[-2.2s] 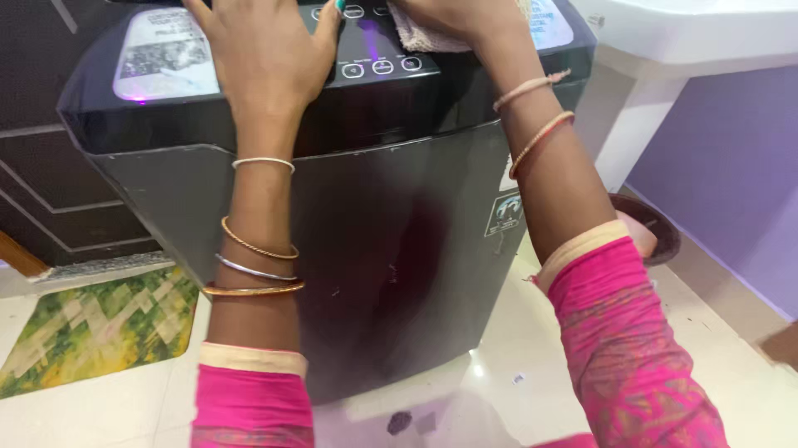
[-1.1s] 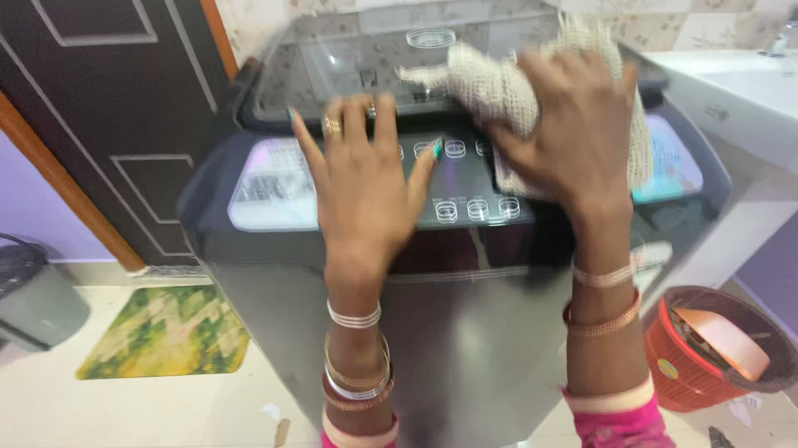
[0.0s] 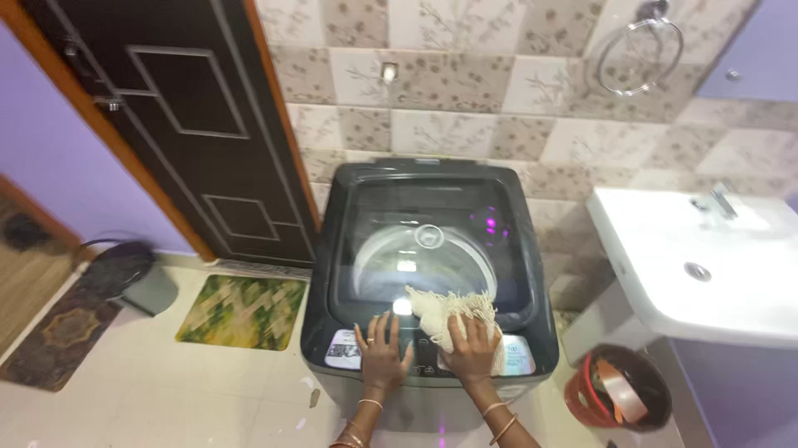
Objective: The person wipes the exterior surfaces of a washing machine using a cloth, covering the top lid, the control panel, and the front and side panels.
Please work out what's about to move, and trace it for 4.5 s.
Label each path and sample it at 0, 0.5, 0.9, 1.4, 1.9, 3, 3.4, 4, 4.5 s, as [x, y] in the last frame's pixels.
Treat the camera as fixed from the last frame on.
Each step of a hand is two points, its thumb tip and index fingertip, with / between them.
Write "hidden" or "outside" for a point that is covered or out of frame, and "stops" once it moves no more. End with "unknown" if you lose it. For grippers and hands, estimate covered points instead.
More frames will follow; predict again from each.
cream fringed cloth: [456, 324] [449, 324] [401, 311] [353, 286] [356, 217] [449, 330] [495, 319] [516, 277] [528, 332]
left hand: [410, 347]/[394, 316] [412, 345]/[391, 316] [414, 350]/[380, 323] [389, 335]/[356, 321] [353, 317]/[324, 300] [398, 323]/[379, 298] [441, 310]/[438, 288] [450, 353]/[448, 304] [366, 300]/[381, 269]
right hand: [438, 343]/[453, 317] [423, 339]/[436, 310] [382, 319]/[381, 302] [344, 298]/[335, 287] [337, 225]/[343, 208] [432, 344]/[437, 316] [487, 322]/[493, 306] [525, 276]/[524, 268] [531, 332]/[538, 325]

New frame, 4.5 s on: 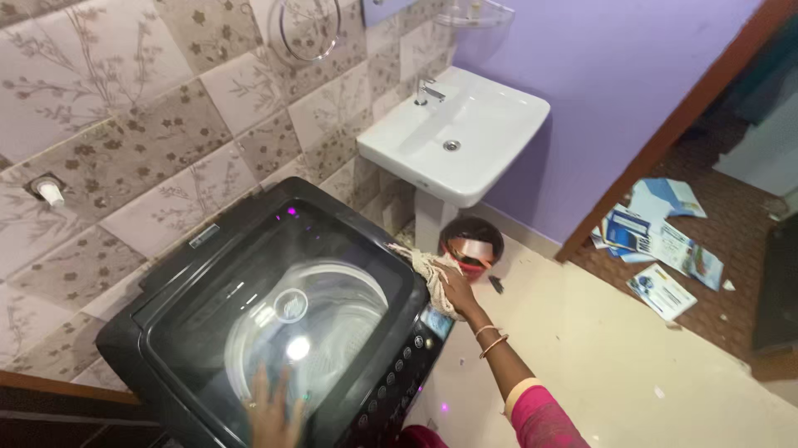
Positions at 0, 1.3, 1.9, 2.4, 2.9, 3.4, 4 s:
cream fringed cloth: [433, 276] [399, 410] outside outside [446, 338] [440, 386] outside
left hand: [305, 403]/[287, 364] [318, 425]/[282, 375] [328, 419]/[292, 363] [331, 434]/[294, 380] [335, 435]/[307, 386] outside/[316, 398] [169, 427]/[198, 420]
right hand: [435, 275]/[432, 264] [389, 418]/[398, 397] outside outside/[385, 445] [449, 345]/[458, 330] [437, 393]/[446, 373] outside

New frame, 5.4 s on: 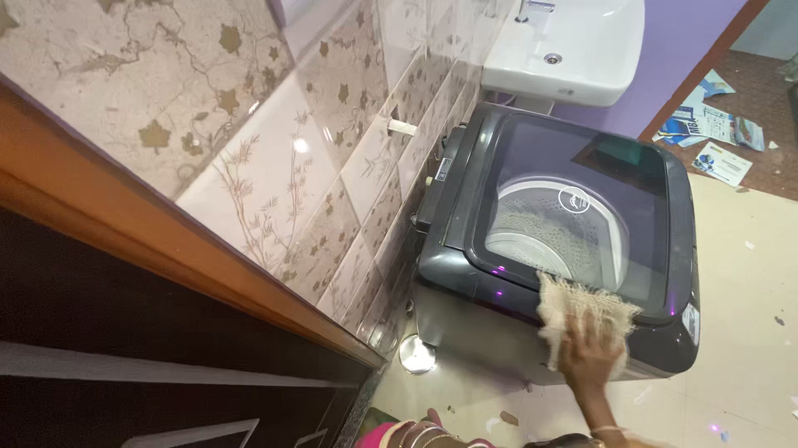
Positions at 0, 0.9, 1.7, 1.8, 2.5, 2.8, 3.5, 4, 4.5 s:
cream fringed cloth: [583, 321] [459, 171] [520, 281] [577, 285] [605, 143] [553, 120] [438, 171] [527, 266] [629, 314]
left hand: outside/[629, 447] [400, 378]/[390, 364] [446, 290]/[446, 285] [459, 264]/[452, 254] [466, 248]/[445, 221] [471, 248]/[448, 219] [468, 237]/[429, 212] [475, 238]/[434, 218] [572, 309]/[559, 280]
right hand: [560, 334]/[564, 311] [436, 174]/[447, 160] [497, 300]/[505, 264] [551, 296]/[563, 263] [583, 140]/[594, 126] [533, 113]/[540, 107] [424, 186]/[416, 167] [513, 296]/[505, 257] [624, 334]/[631, 307]

